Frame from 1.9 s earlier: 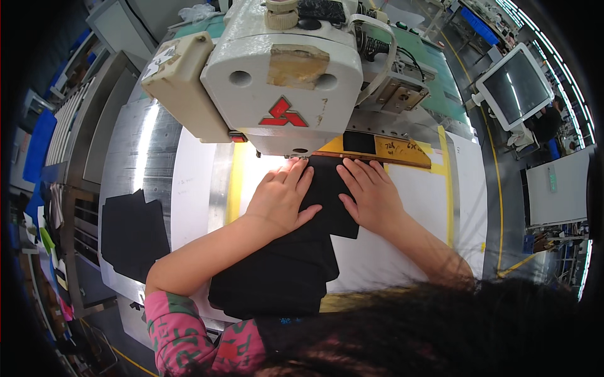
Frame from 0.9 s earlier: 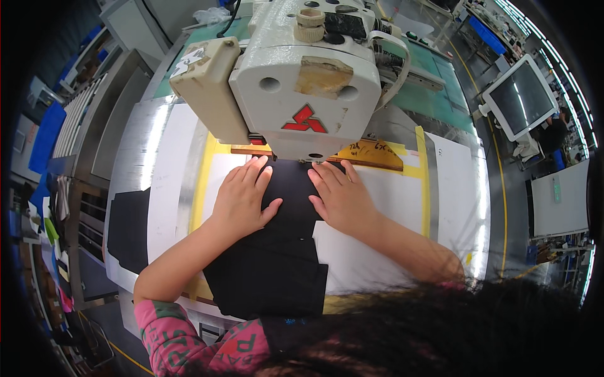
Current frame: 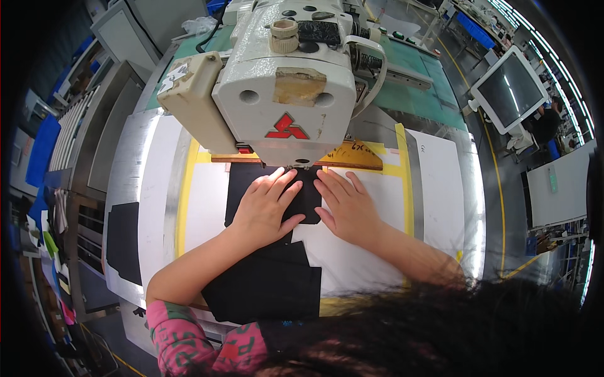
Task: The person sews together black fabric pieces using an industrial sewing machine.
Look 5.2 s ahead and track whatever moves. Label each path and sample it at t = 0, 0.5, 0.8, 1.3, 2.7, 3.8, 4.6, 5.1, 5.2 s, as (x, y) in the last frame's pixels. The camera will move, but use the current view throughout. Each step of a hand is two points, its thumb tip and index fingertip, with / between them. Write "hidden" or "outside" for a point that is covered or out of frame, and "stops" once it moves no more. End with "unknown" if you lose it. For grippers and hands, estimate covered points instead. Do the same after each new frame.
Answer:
black fabric piece: (274, 194) (247, 205) (242, 207) (233, 206) (317, 208) (437, 338) stops
black fabric piece: (124, 241) (124, 241) (124, 241) (124, 241) (124, 241) (124, 241) (141, 230) (146, 228) (164, 223)
stack of black fabric pieces: (264, 281) (264, 281) (264, 281) (264, 281) (301, 268) (258, 249) (263, 255) (259, 261) (259, 261)
left hand: (298, 217)/(299, 181) (306, 215)/(300, 182) (307, 214)/(300, 182) (297, 210)/(293, 180) (289, 260)/(283, 233) (246, 234)/(251, 200) (140, 198)/(138, 186) (154, 199)/(156, 194) (173, 183)/(176, 180)
right hand: (318, 211)/(318, 182) (326, 208)/(321, 181) (327, 205)/(321, 180) (321, 202)/(312, 184) (355, 199)/(355, 184) (418, 291)/(414, 285) (280, 204)/(277, 203) (235, 197)/(220, 172) (228, 200)/(210, 168)

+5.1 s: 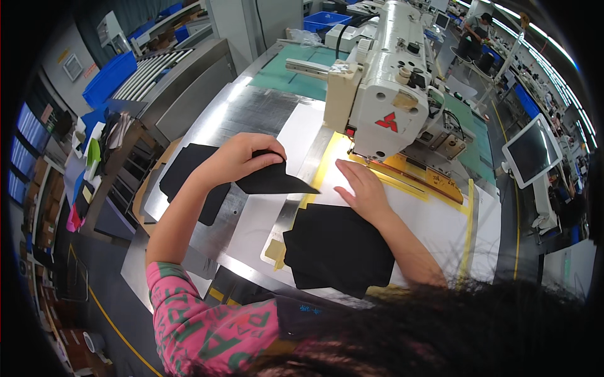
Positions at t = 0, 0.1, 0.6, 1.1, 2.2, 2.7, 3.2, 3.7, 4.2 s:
black fabric piece: (269, 176) (289, 181) (332, 166) (389, 178) (396, 179) stops
left hand: (277, 157)/(279, 154) (300, 153)/(302, 151) (326, 142)/(324, 134) (370, 210)/(382, 189) (370, 212)/(377, 184) (369, 212)/(378, 183) (373, 216)/(381, 187) (363, 205)/(374, 180) (359, 202)/(360, 198)
right hand: (339, 189)/(341, 162) (332, 189)/(337, 155) (359, 192)/(352, 182) (403, 203)/(405, 188) (391, 213)/(405, 191) (393, 212)/(409, 193) (397, 213)/(411, 194) (385, 211)/(396, 197) (333, 244)/(337, 230)

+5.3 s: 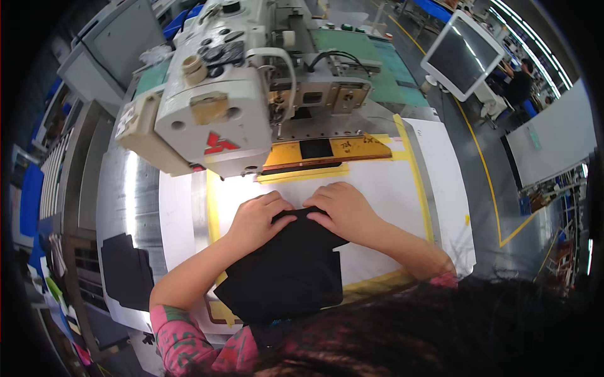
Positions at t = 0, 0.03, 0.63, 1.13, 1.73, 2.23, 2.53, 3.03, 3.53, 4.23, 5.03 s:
black fabric piece: (294, 238) (294, 238) (302, 199) (305, 197) (294, 205) (296, 203) (298, 205) (297, 206) (305, 195) (278, 191) (243, 209)
left hand: (286, 218)/(281, 208) (288, 217)/(283, 206) (291, 216)/(281, 187) (288, 216)/(282, 184) (287, 216)/(280, 184) (289, 218)/(282, 183) (291, 221)/(281, 184) (292, 222)/(280, 185) (301, 218)/(286, 181) (292, 211)/(274, 182) (239, 224)/(226, 194)
right hand: (310, 212)/(307, 199) (309, 211)/(306, 199) (309, 169)/(313, 163) (313, 167)/(318, 158) (313, 199)/(307, 177) (308, 198)/(306, 172) (301, 201)/(297, 175) (304, 200)/(300, 175) (316, 192)/(307, 169) (305, 182)/(293, 164) (270, 204)/(262, 181)

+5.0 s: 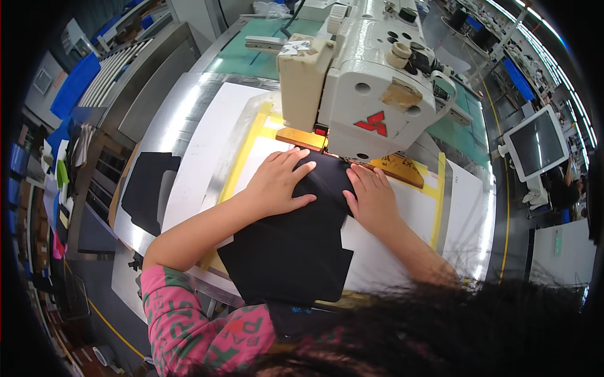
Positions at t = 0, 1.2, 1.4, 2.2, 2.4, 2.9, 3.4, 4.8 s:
black fabric piece: (321, 185) (306, 180) (321, 177) (313, 172) (312, 171) (317, 176) (376, 185) (419, 342)
black fabric piece: (147, 190) (147, 190) (147, 190) (147, 190) (147, 190) (154, 183) (175, 195) (166, 185)
left hand: (311, 197)/(313, 163) (344, 215)/(349, 178) (353, 215)/(356, 179) (345, 210)/(349, 174) (341, 208)/(347, 175) (140, 168)/(129, 171) (172, 167)/(154, 158) (160, 147)/(152, 143)
right hand: (346, 192)/(351, 169) (358, 203)/(362, 179) (368, 202)/(371, 180) (365, 196)/(364, 177) (367, 195)/(365, 179) (344, 214)/(342, 189) (366, 209)/(365, 187) (432, 340)/(433, 337)

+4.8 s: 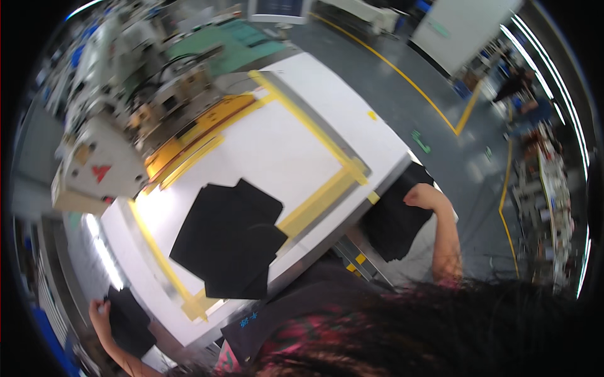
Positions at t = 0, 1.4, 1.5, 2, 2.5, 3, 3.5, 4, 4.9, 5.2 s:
black fabric piece: (129, 320) (148, 223) (163, 198) (189, 161) stops
left hand: (106, 304)/(101, 307) (136, 209)/(130, 205) (153, 216)/(148, 212) (211, 195)/(192, 170) (215, 192)/(192, 166) (209, 199)/(190, 174) (209, 199)/(189, 175) (209, 199)/(189, 176) (204, 198)/(187, 179) (200, 198)/(191, 189)
right hand: (406, 201)/(405, 199) (188, 188)/(179, 193) (206, 167)/(195, 170) (223, 161)/(213, 157) (219, 178)/(208, 151) (220, 181)/(210, 153) (223, 180)/(212, 152) (222, 180)/(212, 153) (233, 209)/(224, 195) (235, 236)/(234, 230)

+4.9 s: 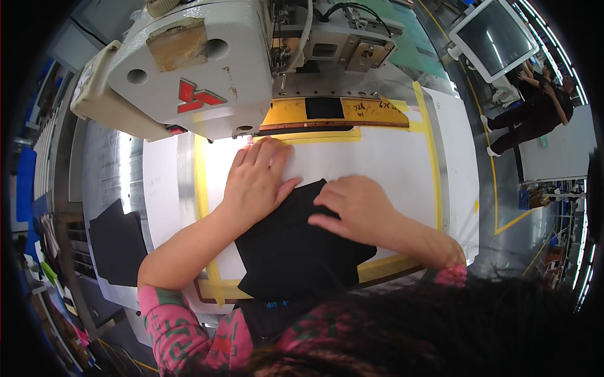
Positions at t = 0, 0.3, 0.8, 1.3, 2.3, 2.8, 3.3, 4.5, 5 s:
black fabric piece: (300, 231) (297, 226) (308, 165) (310, 163) (302, 168) (299, 170) (300, 170) (298, 166) (304, 165)
left hand: (295, 178)/(289, 147) (291, 178)/(288, 161) (286, 184)/(280, 153) (285, 179)/(279, 145) (292, 185)/(277, 144) (291, 186)/(277, 144) (287, 186)/(275, 143) (286, 178)/(272, 144) (287, 175)/(269, 146)
right hand: (321, 212)/(322, 192) (306, 240)/(309, 233) (315, 134)/(317, 126) (319, 128)/(327, 121) (311, 160)/(303, 136) (310, 160)/(305, 136) (311, 162)/(304, 138) (324, 163)/(318, 138) (340, 165)/(333, 140)

